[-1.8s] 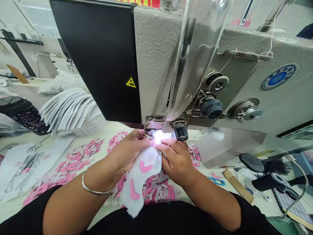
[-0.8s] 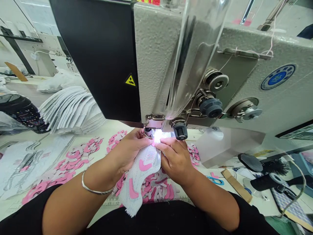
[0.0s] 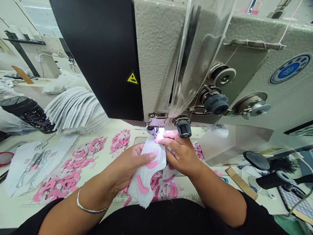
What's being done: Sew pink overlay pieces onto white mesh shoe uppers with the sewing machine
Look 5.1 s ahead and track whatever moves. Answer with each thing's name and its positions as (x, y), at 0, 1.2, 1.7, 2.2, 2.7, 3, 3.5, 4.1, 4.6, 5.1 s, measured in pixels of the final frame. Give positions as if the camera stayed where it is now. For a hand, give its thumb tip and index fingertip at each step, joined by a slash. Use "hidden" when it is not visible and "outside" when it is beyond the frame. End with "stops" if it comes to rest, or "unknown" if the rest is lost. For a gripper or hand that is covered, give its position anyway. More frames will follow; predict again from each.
white mesh shoe upper with pink overlays: (148, 166) (143, 154) (142, 149) (146, 148) (148, 147) (146, 147) (147, 149) (142, 150) (147, 157) (152, 164)
right hand: (166, 146)/(158, 141) (159, 151)/(155, 139) (161, 149)/(157, 139) (161, 145)/(157, 139) (159, 148)/(156, 139) (160, 149)/(159, 140) (160, 149)/(158, 139) (164, 146)/(160, 137) (184, 139)/(184, 137) (183, 133)/(183, 137)

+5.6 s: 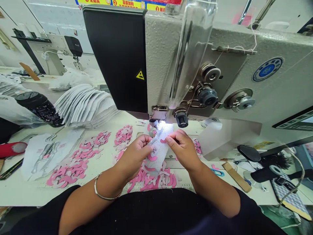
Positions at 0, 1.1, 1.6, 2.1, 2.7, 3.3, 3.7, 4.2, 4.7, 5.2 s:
white mesh shoe upper with pink overlays: (157, 148) (156, 148) (145, 146) (145, 145) (147, 142) (146, 142) (156, 137) (160, 135) stops
small pink overlay piece: (164, 141) (160, 140) (157, 133) (157, 133) (158, 130) (158, 131) hidden hidden hidden hidden
left hand: (156, 145)/(154, 142) (158, 139)/(157, 142) (159, 133)/(157, 132) (159, 132)/(158, 132) (158, 131)/(155, 133) (157, 131)/(155, 133) (157, 142)/(158, 133) (156, 140)/(160, 133) (155, 138)/(161, 133) (152, 137)/(158, 134)
right hand: (167, 138)/(166, 142) (163, 138)/(164, 141) (164, 141)/(159, 135) (162, 137)/(159, 134) (163, 138)/(158, 133) (163, 137)/(158, 132) (165, 137)/(160, 133) (169, 136)/(164, 132) (167, 138)/(161, 131) (167, 138)/(161, 133)

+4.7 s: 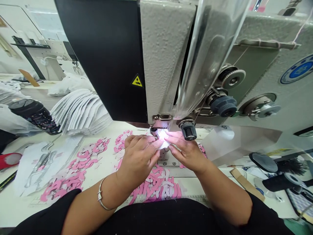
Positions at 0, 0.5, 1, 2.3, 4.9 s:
white mesh shoe upper with pink overlays: (157, 142) (160, 142) (160, 142) (163, 146) (162, 139)
right hand: (170, 146)/(164, 139) (170, 147)/(164, 141) (170, 148)/(163, 141) (166, 153)/(160, 143) (152, 190)/(145, 165)

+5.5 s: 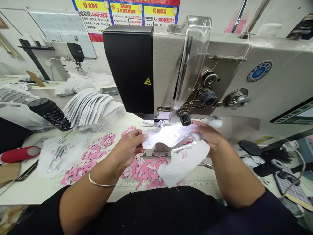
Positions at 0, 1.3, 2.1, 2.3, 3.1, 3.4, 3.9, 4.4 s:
white mesh shoe upper with grey print: (179, 147) (178, 138) (175, 134) (172, 133) (169, 134) stops
curved pink overlay piece: hidden (138, 152) (153, 149) (151, 131) (158, 134) (158, 134) (158, 134) (160, 137)
left hand: (149, 135)/(145, 136) (138, 152)/(136, 155) (150, 145)/(148, 148) (153, 131)/(148, 133) (158, 134)/(153, 136) (158, 133)/(154, 136) (158, 134)/(154, 136) (160, 133)/(156, 134)
right hand: (191, 131)/(187, 126) (201, 145)/(199, 144) (159, 152)/(159, 154) (166, 140)/(162, 135) (165, 141)/(160, 139) (164, 141)/(160, 139) (165, 141)/(160, 140) (166, 143)/(161, 143)

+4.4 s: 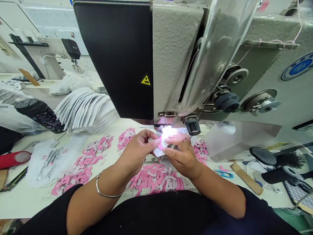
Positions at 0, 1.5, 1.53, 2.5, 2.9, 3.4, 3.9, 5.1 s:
white mesh shoe upper with grey print: (169, 142) (164, 141) (164, 141) (170, 142) (183, 145) (186, 147) (185, 147) (178, 140)
curved pink overlay piece: (161, 144) (165, 139) (165, 139) (163, 135) hidden hidden hidden hidden
left hand: (161, 139)/(156, 139) (165, 137)/(160, 131) (165, 137)/(160, 131) (161, 135)/(155, 134) (159, 134)/(157, 135) (154, 137)/(152, 136) (160, 159)/(156, 161) (162, 136)/(155, 139)
right hand: (168, 150)/(163, 151) (171, 143)/(166, 144) (171, 143)/(166, 144) (170, 142)/(163, 138) (169, 145)/(163, 137) (169, 146)/(164, 138) (170, 145)/(166, 138) (167, 169)/(167, 169)

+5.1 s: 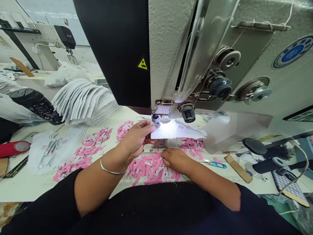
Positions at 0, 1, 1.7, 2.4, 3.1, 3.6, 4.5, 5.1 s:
white mesh shoe upper with grey print: (175, 131) (175, 130) (175, 130) (173, 131) (170, 134) (168, 134) (164, 134) (165, 133)
curved pink overlay piece: hidden (156, 152) (158, 156) (155, 128) (159, 133) (159, 132) (160, 131) (162, 130)
left hand: (159, 127)/(153, 129) (154, 152)/(152, 152) (155, 162)/(154, 161) (155, 123)/(151, 126) (158, 128)/(152, 130) (159, 128)/(153, 129) (161, 126)/(156, 127) (162, 126)/(157, 124)
right hand: (164, 159)/(164, 160) (163, 156)/(160, 152) (161, 162)/(162, 164) (170, 139)/(167, 128) (169, 140)/(165, 132) (169, 140)/(160, 133) (172, 138)/(163, 135) (173, 136)/(164, 133)

